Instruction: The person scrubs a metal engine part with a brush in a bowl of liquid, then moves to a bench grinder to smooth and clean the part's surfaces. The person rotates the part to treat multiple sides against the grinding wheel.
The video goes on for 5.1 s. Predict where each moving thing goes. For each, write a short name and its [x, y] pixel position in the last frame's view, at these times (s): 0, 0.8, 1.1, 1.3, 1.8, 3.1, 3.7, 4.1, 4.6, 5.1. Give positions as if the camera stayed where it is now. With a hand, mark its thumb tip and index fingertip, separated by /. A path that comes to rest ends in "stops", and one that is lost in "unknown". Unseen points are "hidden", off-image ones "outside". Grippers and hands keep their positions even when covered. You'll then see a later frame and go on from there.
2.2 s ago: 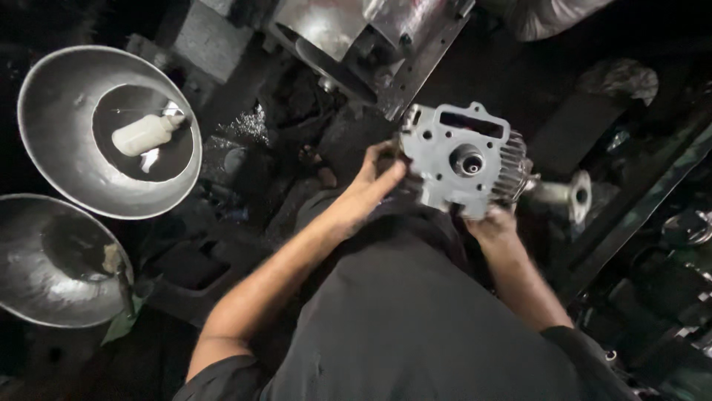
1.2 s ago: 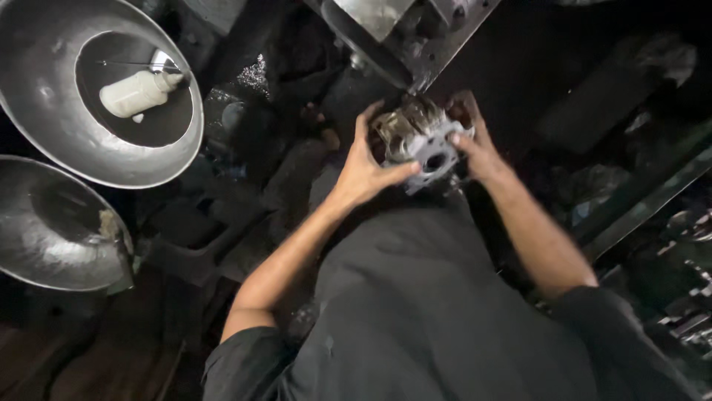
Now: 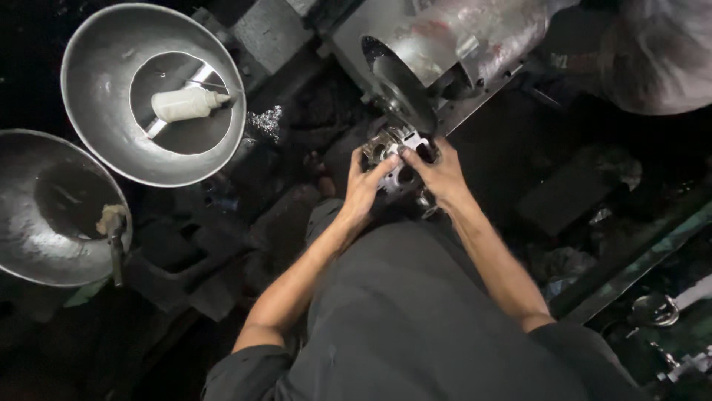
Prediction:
finned metal engine cylinder head with intake pipe: [398, 159] [412, 147] [405, 138] [411, 139] [412, 150] [403, 163] [424, 148] [436, 142] [418, 143] [440, 149]
left hand: [395, 159]/[379, 142] [418, 167]/[391, 129] [412, 153]/[381, 119] [419, 153]/[389, 122] [420, 168]/[391, 125] [393, 174]/[382, 134] [407, 161]/[393, 125] [410, 139]/[412, 131] [401, 143]/[396, 118] [395, 154]/[428, 133]
right hand: [406, 150]/[414, 136] [426, 153]/[441, 127] [421, 142]/[432, 119] [427, 144]/[437, 121] [426, 160]/[439, 134] [410, 193]/[432, 159] [430, 173]/[450, 140] [443, 149]/[463, 120] [425, 153]/[447, 116] [430, 169]/[466, 145]

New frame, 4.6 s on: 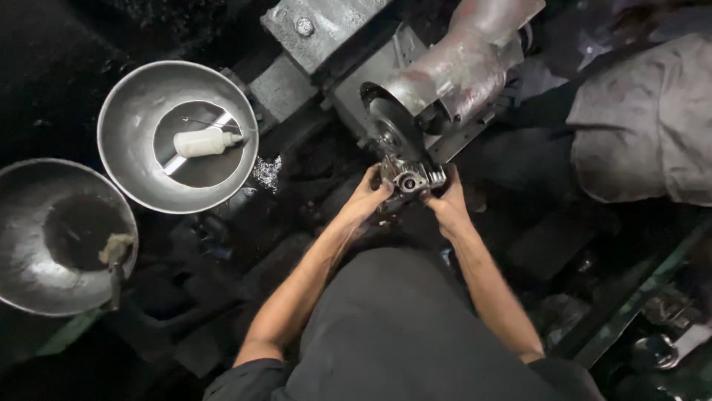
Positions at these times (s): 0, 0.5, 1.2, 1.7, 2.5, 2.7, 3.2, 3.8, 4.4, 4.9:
finned metal engine cylinder head with intake pipe: [411, 182] [431, 185] [442, 185] [421, 203] [373, 176] [377, 176] [389, 178] [393, 188] [407, 202] [419, 185]
left hand: [395, 181]/[390, 162] [391, 188]/[419, 173] [404, 163]/[453, 175] [389, 207]/[407, 180] [387, 184]/[343, 162] [389, 188]/[345, 165] [399, 186]/[362, 160] [398, 209]/[372, 161] [394, 216]/[383, 200] [400, 187]/[413, 199]
right hand: [417, 191]/[436, 159] [424, 203]/[454, 181] [415, 198]/[450, 180] [413, 227]/[447, 202] [404, 180]/[395, 173] [408, 183]/[398, 175] [414, 187]/[402, 182] [421, 203]/[412, 194] [427, 208]/[428, 175] [428, 174]/[427, 158]

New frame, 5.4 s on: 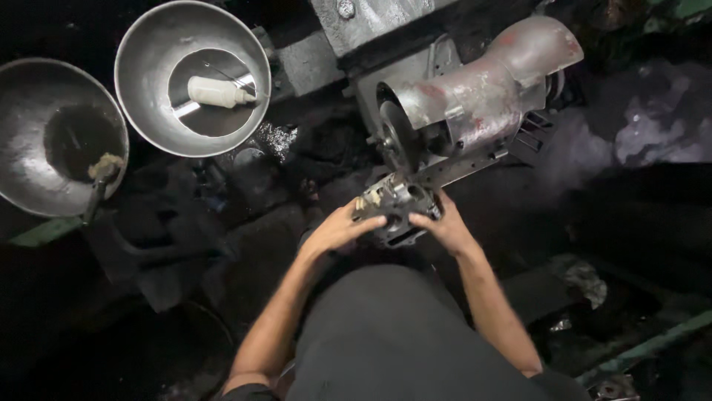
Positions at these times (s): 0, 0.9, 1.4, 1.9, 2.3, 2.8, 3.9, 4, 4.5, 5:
finned metal engine cylinder head with intake pipe: [397, 207] [413, 198] [417, 206] [432, 202] [427, 204] [403, 211] [462, 215] [462, 212] [439, 223] [465, 207]
left hand: [382, 222]/[377, 200] [395, 210]/[388, 196] [395, 219]/[406, 185] [414, 208]/[432, 178] [408, 215]/[422, 175] [381, 225]/[396, 189] [422, 199]/[432, 186] [420, 197]/[432, 187] [392, 206]/[402, 200] [426, 190]/[426, 170]
right hand: [410, 217]/[418, 185] [416, 203]/[426, 180] [407, 221]/[441, 189] [414, 208]/[454, 177] [410, 213]/[448, 184] [387, 228]/[422, 204] [445, 241]/[484, 204] [445, 234]/[485, 199] [427, 248]/[465, 216] [451, 233]/[489, 198]

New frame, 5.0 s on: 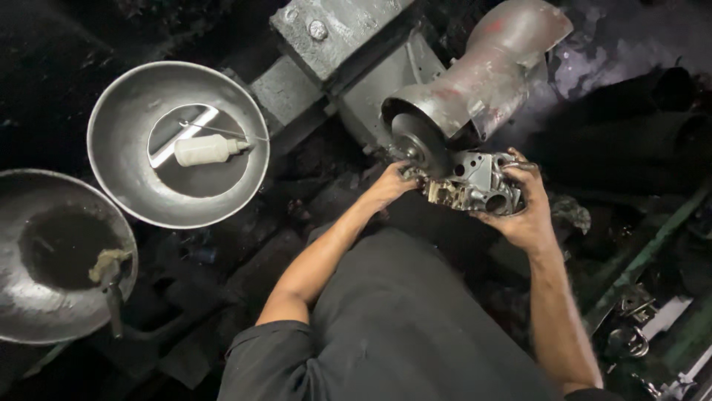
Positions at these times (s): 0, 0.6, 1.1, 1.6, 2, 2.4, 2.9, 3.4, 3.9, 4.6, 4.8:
finned metal engine cylinder head with intake pipe: [473, 185] [437, 210] [424, 201] [445, 207] [467, 192] [440, 182] [394, 224] [469, 199] [432, 183] [387, 204] [386, 197]
left hand: [425, 178]/[419, 159] [380, 214]/[381, 198] [394, 180]/[389, 174] [393, 220]/[393, 216] [414, 198]/[417, 195] [401, 191]/[407, 185] [344, 228]/[345, 214] [413, 194]/[417, 183] [397, 197]/[399, 193] [354, 255]/[360, 242] [373, 234]/[374, 214]
right hand: [474, 214]/[502, 173] [449, 239]/[465, 202] [449, 191]/[426, 184] [476, 215]/[459, 185] [472, 219]/[501, 173] [442, 203]/[464, 158] [406, 254]/[427, 216] [461, 220]/[503, 191] [423, 197]/[458, 161] [418, 196]/[403, 184] [416, 182]/[389, 176]

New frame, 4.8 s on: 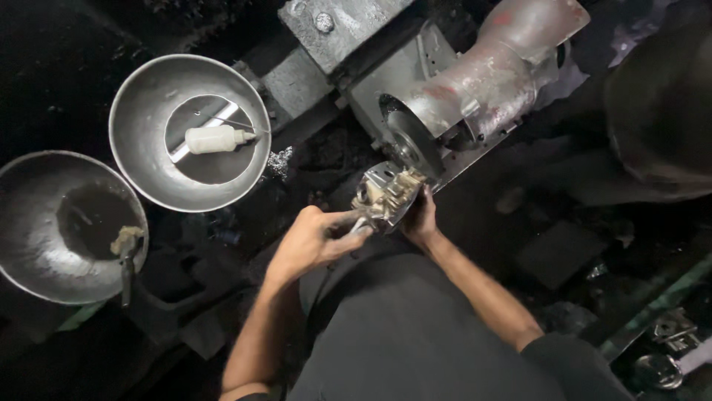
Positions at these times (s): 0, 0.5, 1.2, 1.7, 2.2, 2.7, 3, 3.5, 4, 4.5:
finned metal engine cylinder head with intake pipe: [390, 196] [391, 196] [412, 204] [436, 203] [447, 195] [420, 221] [426, 205] [420, 201] [488, 215] [456, 197]
left hand: [365, 234]/[369, 213] [376, 241]/[380, 219] [354, 181]/[349, 170] [378, 181]/[372, 171] [380, 196]/[385, 194] [369, 226]/[368, 210] [379, 167]/[379, 159] [374, 154]/[371, 148] [390, 201]/[389, 185] [385, 155]/[389, 161]
right hand: [427, 181]/[401, 174] [428, 180]/[400, 173] [442, 196]/[429, 190] [466, 184]/[444, 181] [470, 166]/[454, 179] [458, 222]/[434, 203] [461, 198]/[441, 188] [453, 194]/[433, 186] [520, 240]/[524, 200] [471, 186]/[486, 184]

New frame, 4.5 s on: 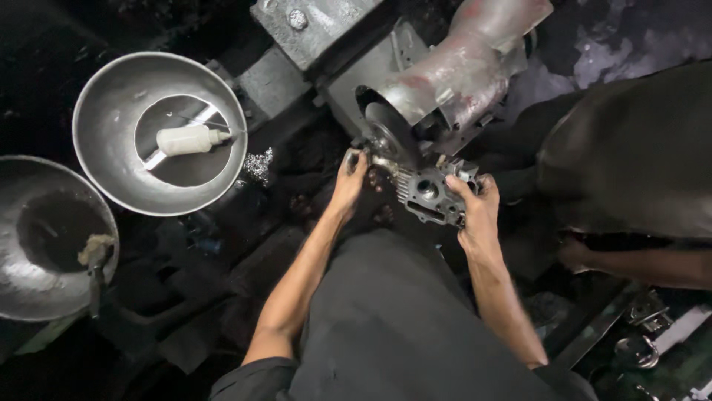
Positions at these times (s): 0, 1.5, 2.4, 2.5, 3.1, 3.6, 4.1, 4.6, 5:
finned metal engine cylinder head with intake pipe: [436, 192] [483, 207] [432, 195] [430, 193] [451, 209] [467, 230] [485, 223] [464, 218] [460, 209]
left hand: [365, 154]/[369, 159] [389, 204]/[385, 200] [361, 150]/[360, 150] [360, 146]/[360, 150] [368, 187]/[370, 180] [418, 216]/[425, 195] [469, 178]/[483, 173] [443, 177]/[454, 172] [444, 166]/[453, 165]
right hand: [450, 180]/[464, 177] [530, 183]/[487, 168] [468, 177]/[436, 171] [466, 175]/[435, 171] [493, 210]/[467, 192] [494, 250]/[491, 226] [501, 251]/[513, 221] [485, 242]/[494, 206] [467, 236]/[487, 198]

